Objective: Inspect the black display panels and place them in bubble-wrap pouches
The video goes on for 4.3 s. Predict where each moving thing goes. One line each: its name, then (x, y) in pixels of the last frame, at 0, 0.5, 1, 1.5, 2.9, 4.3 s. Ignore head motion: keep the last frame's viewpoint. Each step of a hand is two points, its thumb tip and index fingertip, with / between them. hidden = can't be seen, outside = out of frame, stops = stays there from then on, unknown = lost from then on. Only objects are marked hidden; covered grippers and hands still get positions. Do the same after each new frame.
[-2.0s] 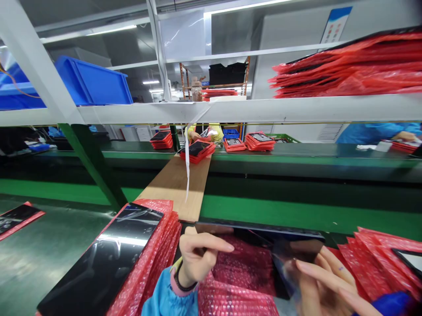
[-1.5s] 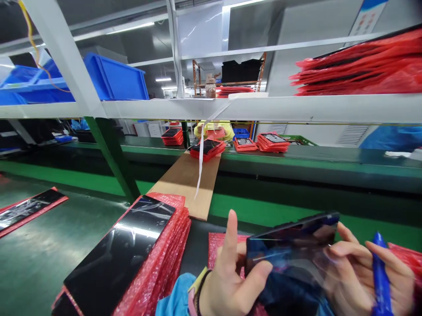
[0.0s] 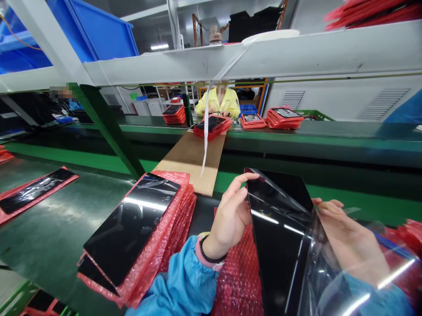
blue pen: (389, 244) (390, 241) (329, 242) (283, 253) (343, 262) (312, 300)
black display panel with film: (287, 246) (293, 249) (273, 266) (247, 271) (132, 223) (131, 227)
red bubble-wrap pouch: (239, 276) (239, 276) (239, 276) (247, 279) (138, 228) (134, 233)
left hand: (249, 187)/(257, 175) (249, 187)/(257, 173) (234, 206)/(233, 194) (221, 256)/(219, 245) (136, 191)/(139, 180) (228, 242)/(225, 231)
right hand: (323, 210)/(341, 207) (325, 209)/(339, 205) (296, 225)/(303, 215) (265, 237)/(270, 232) (328, 236)/(321, 229) (275, 273)/(287, 295)

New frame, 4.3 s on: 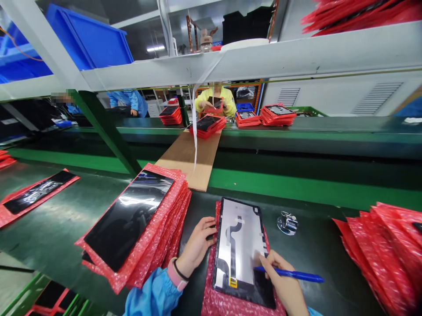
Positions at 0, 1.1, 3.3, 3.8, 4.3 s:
blue pen: (290, 274) (290, 274) hidden hidden (377, 255)
black display panel with film: (242, 250) (227, 239) (275, 195) (306, 199) (261, 190)
left hand: (217, 229)/(216, 220) (220, 224)/(220, 216) (265, 243)/(297, 244) (228, 176)/(225, 181) (195, 172)/(196, 169)
right hand: (259, 254)/(270, 273) (263, 262)/(267, 282) unknown

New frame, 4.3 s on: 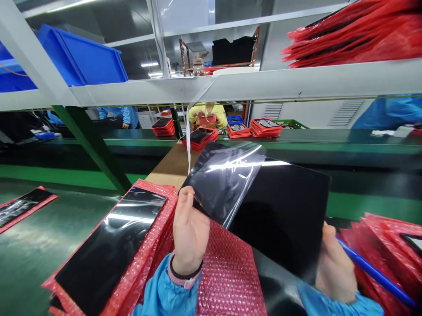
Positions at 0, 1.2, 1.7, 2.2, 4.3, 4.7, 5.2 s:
blue pen: (376, 276) (314, 267) (331, 292) (330, 283) (333, 241) (329, 236) (330, 236)
black display panel with film: (257, 206) (229, 187) (231, 220) (223, 225) (266, 246) (266, 244) (261, 243)
left hand: (190, 192)/(190, 189) (177, 186)/(177, 186) unknown
right hand: (318, 226)/(293, 202) (266, 235)/(273, 198) (262, 258)/(259, 255) (274, 244)/(279, 273) (295, 225)/(320, 232) (297, 221)/(318, 226) (289, 221)/(313, 218)

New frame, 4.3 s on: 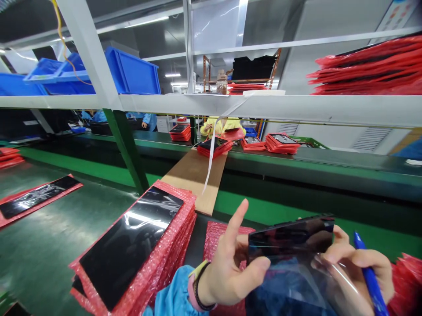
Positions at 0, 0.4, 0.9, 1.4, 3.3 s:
blue pen: (370, 276) (364, 270) (364, 270) (381, 283) (324, 273)
black display panel with film: (293, 268) (292, 266) (286, 264) (283, 268) (232, 296)
left hand: (267, 264)/(244, 202) (270, 264)/(271, 227) (244, 229)/(254, 215) (239, 211)/(242, 201) (221, 237)/(217, 229)
right hand: (324, 251)/(353, 264) (325, 247)/(349, 257) (316, 246)/(342, 247) (321, 243)/(340, 242) (303, 247)/(301, 245)

